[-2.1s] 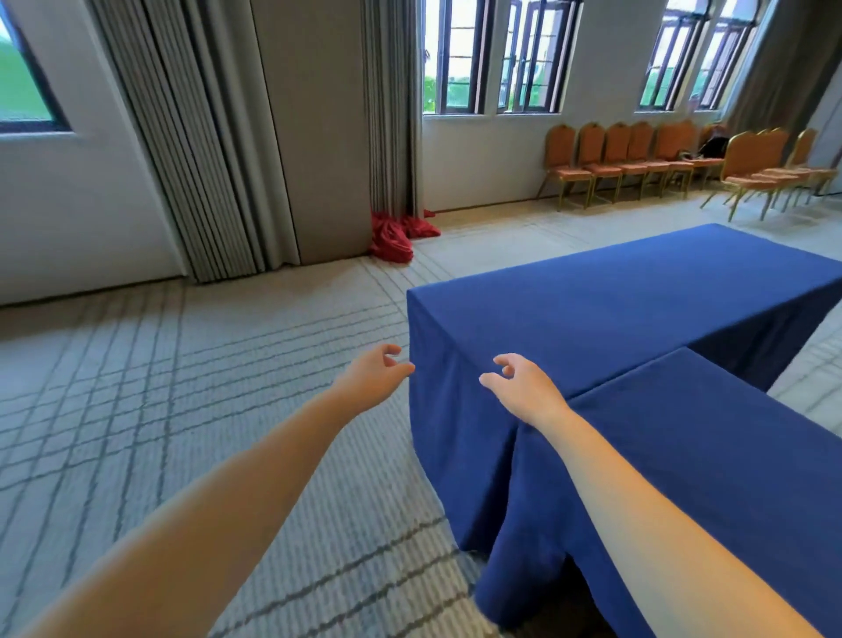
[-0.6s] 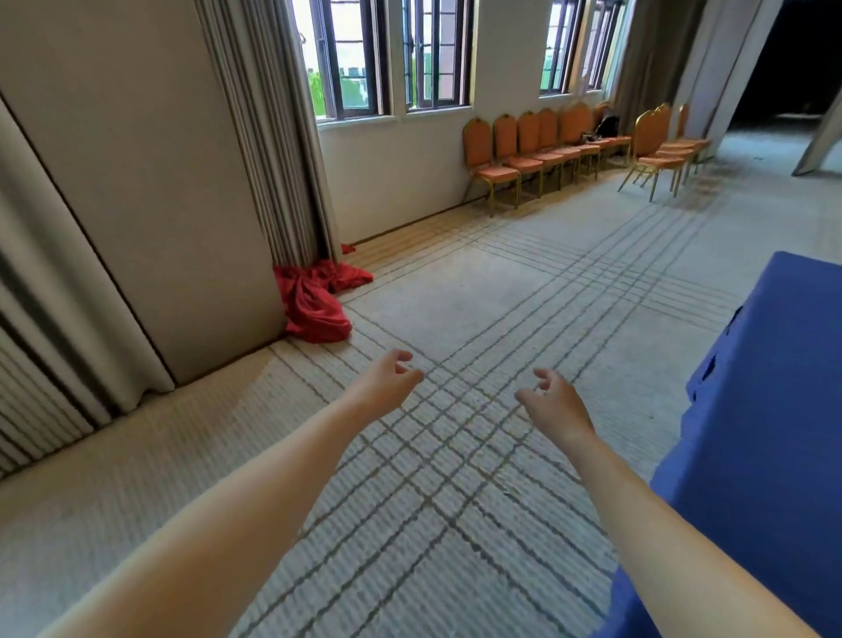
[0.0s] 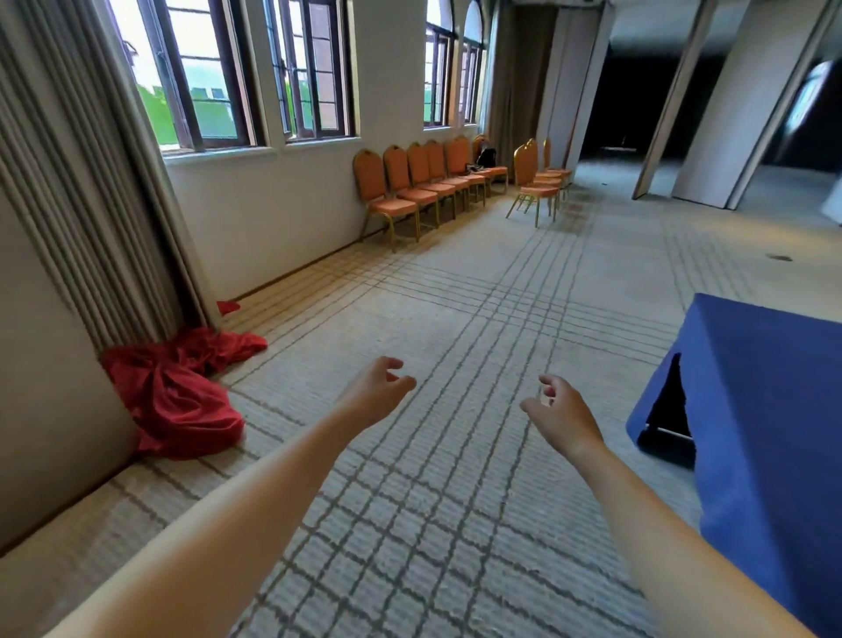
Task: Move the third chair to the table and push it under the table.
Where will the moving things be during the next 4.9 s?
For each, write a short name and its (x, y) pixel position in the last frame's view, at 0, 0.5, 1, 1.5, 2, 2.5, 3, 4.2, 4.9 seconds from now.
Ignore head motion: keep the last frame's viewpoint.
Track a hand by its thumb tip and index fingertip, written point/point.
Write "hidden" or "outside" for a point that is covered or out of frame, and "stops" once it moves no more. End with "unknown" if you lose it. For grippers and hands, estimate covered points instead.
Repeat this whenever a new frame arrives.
left hand: (414, 376)/(400, 363) (448, 277)/(440, 273) (478, 220)/(471, 220) (493, 187)/(489, 188) (511, 170)/(506, 171) (521, 165)/(517, 166) (530, 160)/(528, 161) (553, 149)/(550, 150) (560, 147)/(557, 148)
right hand: (522, 395)/(539, 376) (504, 284)/(519, 278) (518, 227)/(528, 224) (521, 196)/(530, 194) (534, 178)/(541, 177) (541, 171)/(547, 170) (551, 161)/(557, 161) (567, 150)/(571, 150) (571, 146)/(573, 146)

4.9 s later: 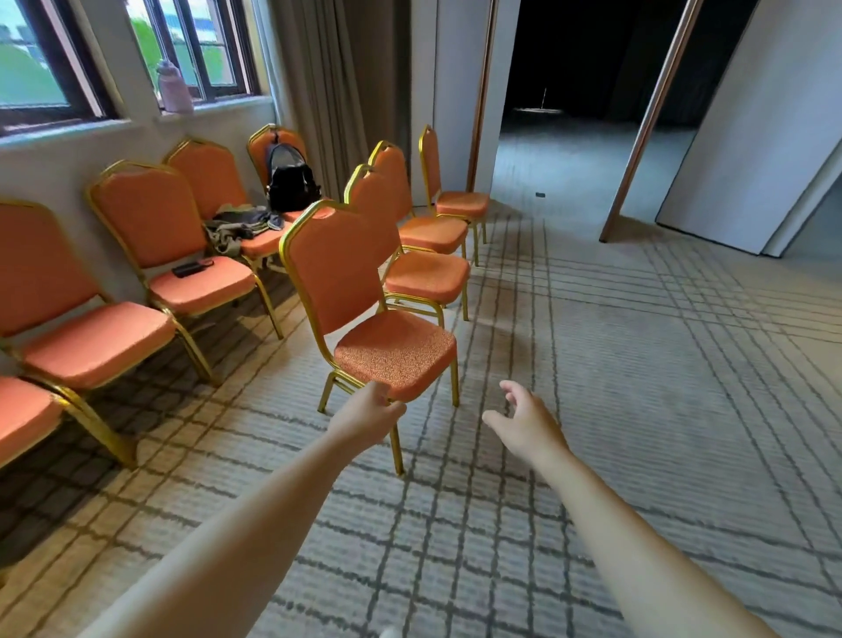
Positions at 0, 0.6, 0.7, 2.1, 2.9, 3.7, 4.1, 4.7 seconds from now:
orange padded chair with gold frame: (379, 337) (379, 337) (379, 337) (379, 337) (379, 337) (382, 351) (381, 356) (381, 343)
left hand: (405, 400)/(393, 386) (435, 272)/(425, 270) (436, 267)/(424, 266) (374, 283)/(366, 297) (420, 351)/(427, 362) (415, 374)/(420, 381) (417, 377)/(423, 385) (420, 364)/(428, 374)
right hand: (484, 410)/(500, 380) (477, 280)/(483, 269) (474, 271)/(479, 263) (377, 261)/(360, 265) (361, 321)/(349, 326) (351, 341)/(348, 345) (350, 342)/(353, 343) (352, 329)/(354, 335)

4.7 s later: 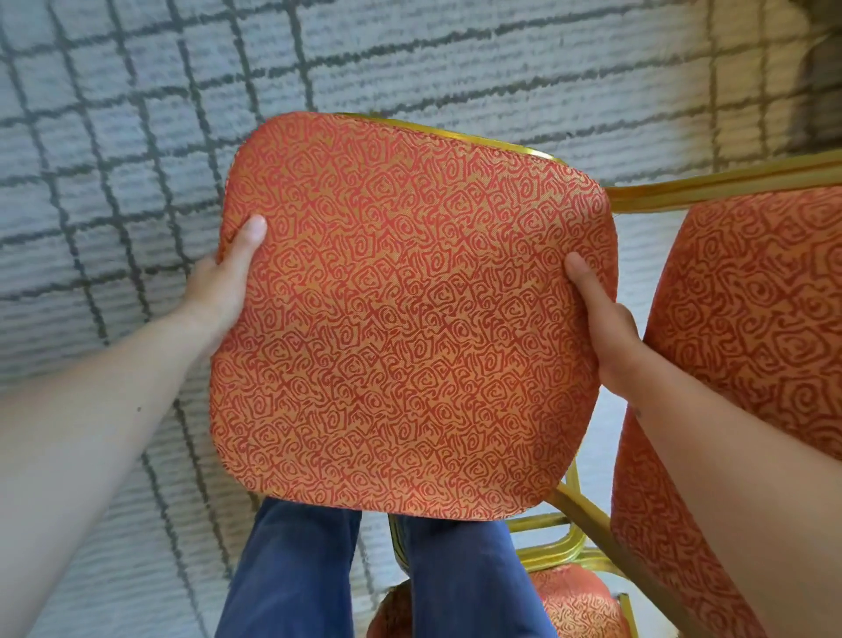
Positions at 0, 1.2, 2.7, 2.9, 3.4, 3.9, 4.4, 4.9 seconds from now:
orange padded chair with gold frame: (467, 322) outside hidden hidden hidden hidden hidden hidden

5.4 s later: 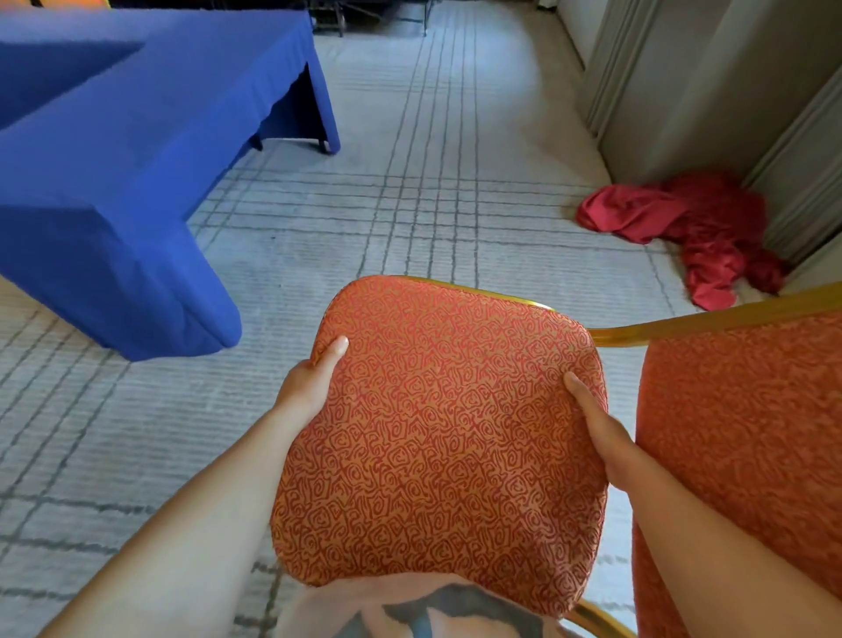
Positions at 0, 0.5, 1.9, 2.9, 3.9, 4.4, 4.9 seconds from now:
orange padded chair with gold frame: (497, 441) (499, 246) (472, 56) (431, 3) outside outside outside
left hand: (341, 336)/(336, 361) (391, 157)/(387, 190) (413, 11)/(411, 29) outside outside outside outside
right hand: (569, 372)/(552, 396) (551, 168)/(542, 216) (494, 10)/(495, 45) outside outside outside outside

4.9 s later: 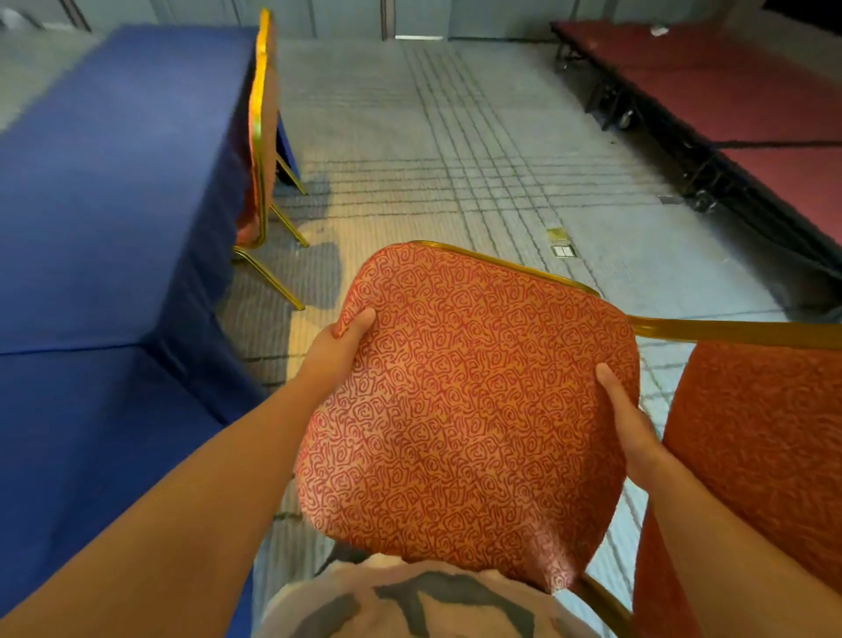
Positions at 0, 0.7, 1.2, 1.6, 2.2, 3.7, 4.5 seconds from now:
orange padded chair with gold frame: (520, 421) (371, 242) (348, 234) (353, 273) (353, 287) (377, 279) (377, 279)
left hand: (374, 307)/(374, 319) (253, 180)/(260, 202) (253, 192)/(258, 202) (273, 241)/(275, 258) (278, 264)/(277, 280) (317, 164)/(312, 175) (379, 143)/(366, 157)
right hand: (600, 365)/(583, 383) (406, 186)/(417, 227) (370, 191)/(383, 219) (369, 230)/(386, 261) (366, 250)/(383, 276) (367, 172)/(380, 172) (421, 120)/(412, 113)

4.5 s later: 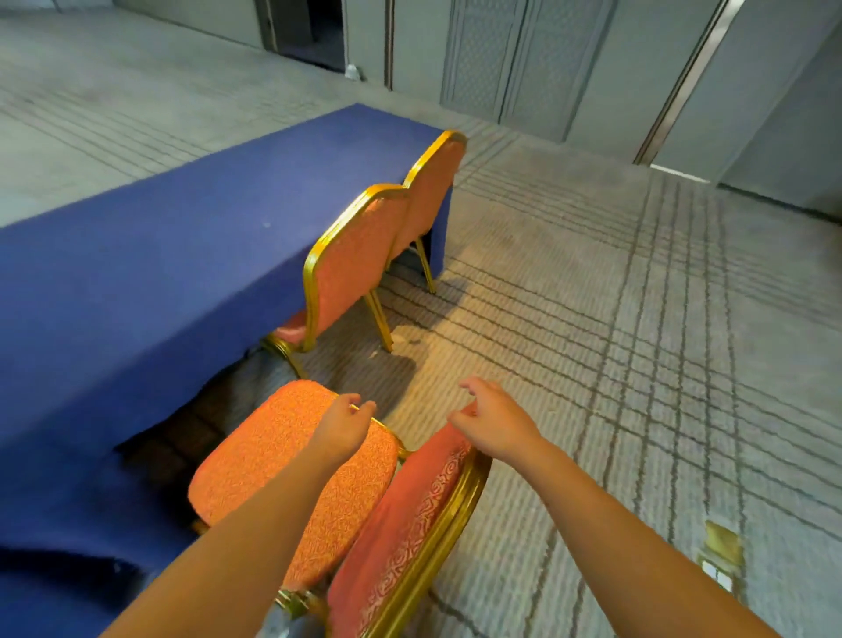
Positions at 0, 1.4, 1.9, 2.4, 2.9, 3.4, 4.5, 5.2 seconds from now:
orange padded chair with gold frame: (345, 506) (361, 482) (358, 485) (351, 484) (324, 460) (271, 414) (231, 364) (207, 350)
left hand: (374, 399)/(360, 397) (343, 548)/(326, 577) (347, 565)/(324, 611) (334, 556)/(322, 610) (291, 533)/(281, 583) (210, 460)/(190, 499) (143, 374)/(132, 401) (14, 318)/(3, 321)
right hand: (450, 411)/(461, 379) (432, 442)/(434, 439) (425, 441)/(440, 444) (418, 433)/(433, 438) (392, 411)/(417, 416) (322, 368)/(347, 376) (236, 319)/(252, 322) (129, 277)/(122, 268)

